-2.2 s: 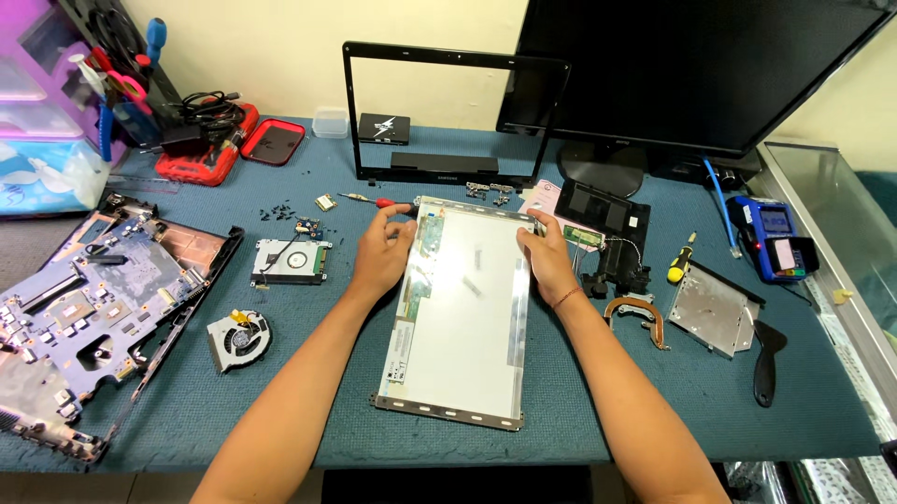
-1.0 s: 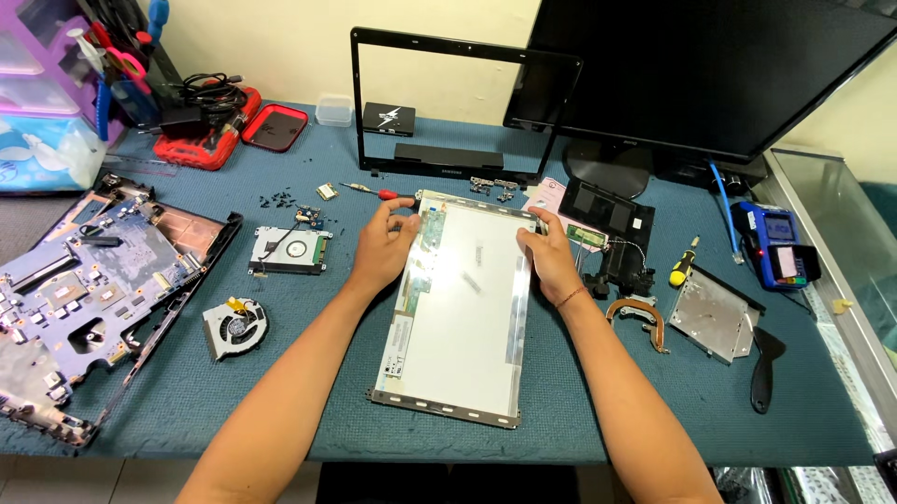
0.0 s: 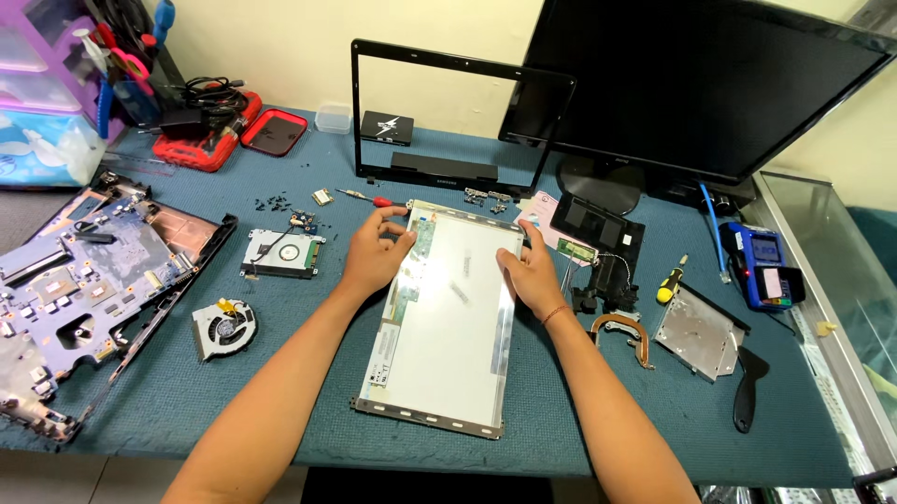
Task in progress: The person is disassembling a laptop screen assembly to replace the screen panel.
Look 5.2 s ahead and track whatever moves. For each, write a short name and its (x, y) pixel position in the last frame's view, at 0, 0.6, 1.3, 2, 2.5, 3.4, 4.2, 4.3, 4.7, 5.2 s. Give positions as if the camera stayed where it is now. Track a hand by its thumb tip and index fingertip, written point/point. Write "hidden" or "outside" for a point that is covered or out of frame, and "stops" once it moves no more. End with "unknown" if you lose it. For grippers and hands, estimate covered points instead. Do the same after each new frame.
laptop LCD panel with white back: (446, 311) (448, 313) (447, 312) (444, 311) (445, 305) (463, 149) (433, 163) stops
left hand: (411, 236)/(406, 212) (410, 243)/(404, 215) (405, 243)/(396, 217) (403, 246)/(392, 221) (406, 244)/(397, 216) (386, 116)/(379, 92) (383, 136)/(374, 109) (387, 134)/(383, 118) (388, 135)/(387, 120) (387, 129)/(382, 97)
right hand: (503, 252)/(520, 223) (511, 249)/(526, 231) (510, 253)/(526, 224) (514, 262)/(530, 232) (512, 253)/(520, 236) (538, 159)/(555, 152) (509, 169)/(522, 160) (505, 165)/(525, 144) (427, 225)/(440, 213) (413, 211)/(419, 206)

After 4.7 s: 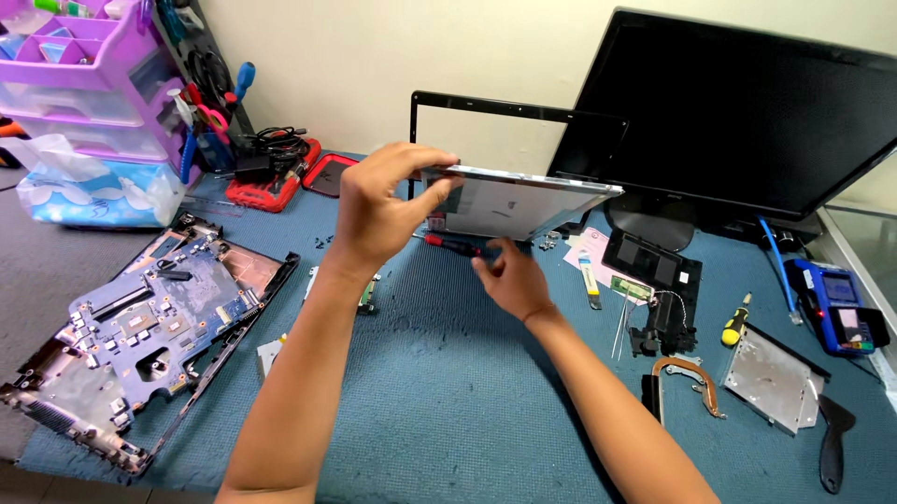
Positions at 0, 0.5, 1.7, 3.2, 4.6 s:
red and black screwdriver: (437, 241) (436, 246) (561, 192) (549, 192) (556, 195)
left hand: (455, 178)/(457, 164) (456, 173)/(455, 144) (505, 210)/(512, 199) (492, 198)/(497, 201) (391, 234)/(393, 247)
right hand: (475, 261)/(487, 249) (465, 248)/(471, 243) (656, 181)/(640, 165) (646, 188)/(632, 177) (655, 193)/(642, 176)

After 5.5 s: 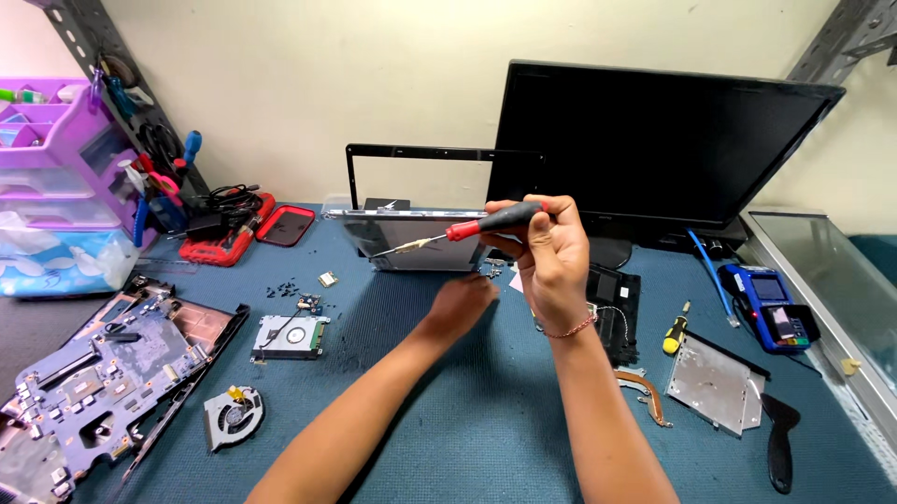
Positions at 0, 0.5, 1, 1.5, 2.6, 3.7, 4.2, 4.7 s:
laptop LCD panel with white back: (425, 237) (429, 237) (426, 242) (419, 249) (431, 256) (426, 269) stops
red and black screwdriver: (462, 230) (464, 233) (478, 231) (492, 228) (618, 208) (560, 242) (530, 259) (547, 249)
left hand: (490, 292)/(486, 300) (482, 278)/(485, 289) (450, 375)/(454, 374) (409, 235)/(404, 225) (505, 240)/(502, 248) (504, 252)/(499, 264) (499, 250)/(495, 263) (503, 250)/(500, 257)
right hand: (545, 214)/(534, 201) (545, 214)/(530, 202) (551, 218)/(533, 210) (554, 216)/(535, 203) (677, 205)/(731, 153) (586, 238)/(638, 186) (525, 272)/(570, 250) (562, 255)/(582, 194)

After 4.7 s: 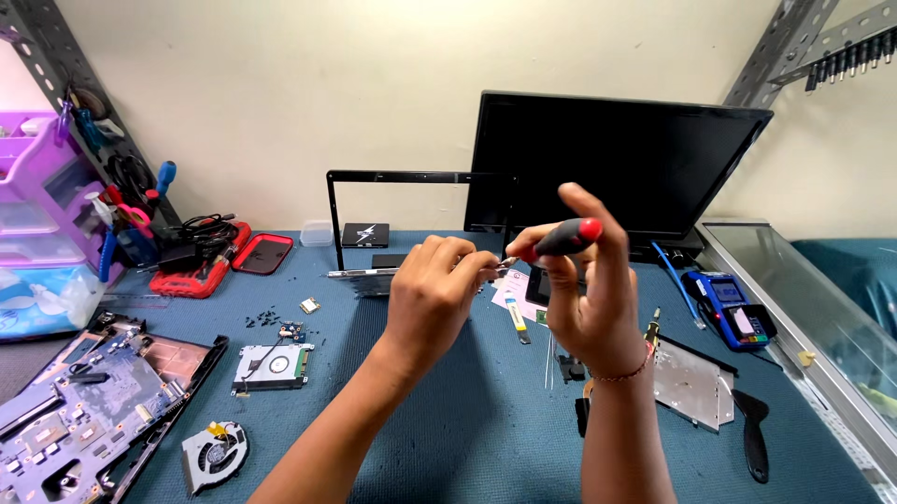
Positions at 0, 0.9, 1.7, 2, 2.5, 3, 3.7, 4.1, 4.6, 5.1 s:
red and black screwdriver: (537, 249) (528, 261) (528, 261) (524, 266) (528, 262) (524, 270) (522, 270) (526, 261) (527, 273) (525, 272)
right hand: (551, 253)/(565, 198) (547, 276)/(574, 261) (578, 265)/(592, 243) (559, 303)/(566, 259) (567, 275)/(594, 259) (537, 307)/(583, 270) (529, 317)/(564, 274) (578, 272)/(591, 250) (535, 291)/(584, 273) (537, 317)/(570, 265)

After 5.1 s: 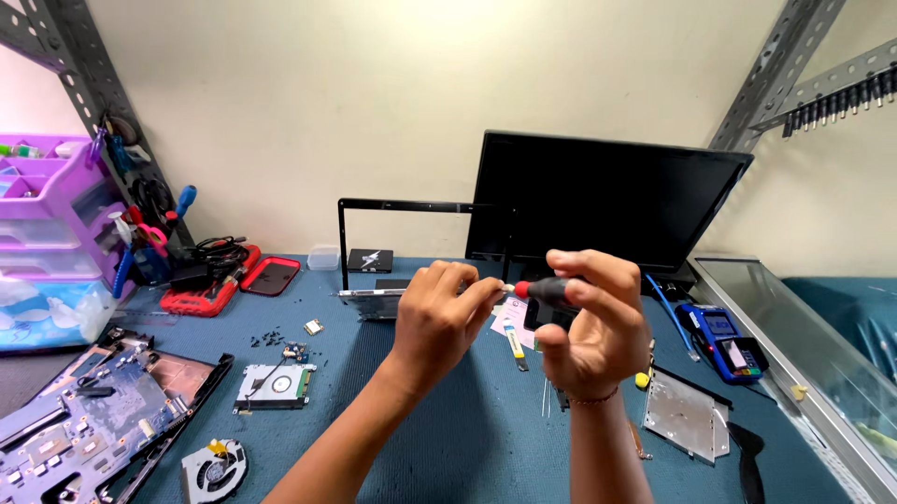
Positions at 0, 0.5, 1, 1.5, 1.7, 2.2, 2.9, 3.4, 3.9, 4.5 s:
right hand: (534, 330)/(565, 284) (563, 290)/(593, 267) (561, 292)/(588, 268) (554, 302)/(599, 299) (590, 292)/(617, 262) (575, 292)/(608, 269) (560, 289)/(595, 278) (535, 300)/(597, 282) (550, 328)/(583, 265) (569, 300)/(579, 262)

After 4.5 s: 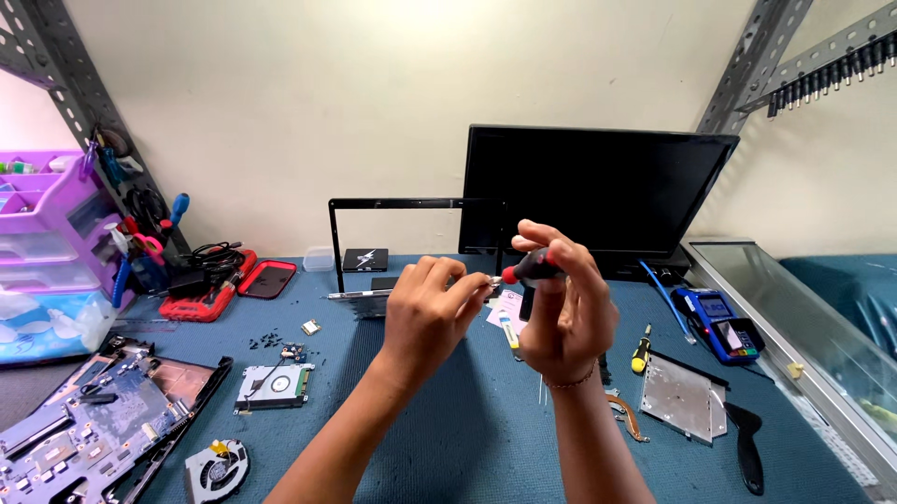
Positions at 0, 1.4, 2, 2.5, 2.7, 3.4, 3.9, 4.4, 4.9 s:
red and black screwdriver: (513, 274) (495, 279) (504, 281) (510, 287) (517, 286) (513, 280) (512, 271) (505, 273) (503, 279)
right hand: (542, 283)/(549, 244) (505, 289)/(512, 252) (503, 295)/(532, 261) (534, 304)/(545, 274) (531, 278)/(559, 271) (534, 273)/(546, 265) (561, 264)/(594, 240) (532, 266)/(539, 244) (516, 274)/(546, 254)

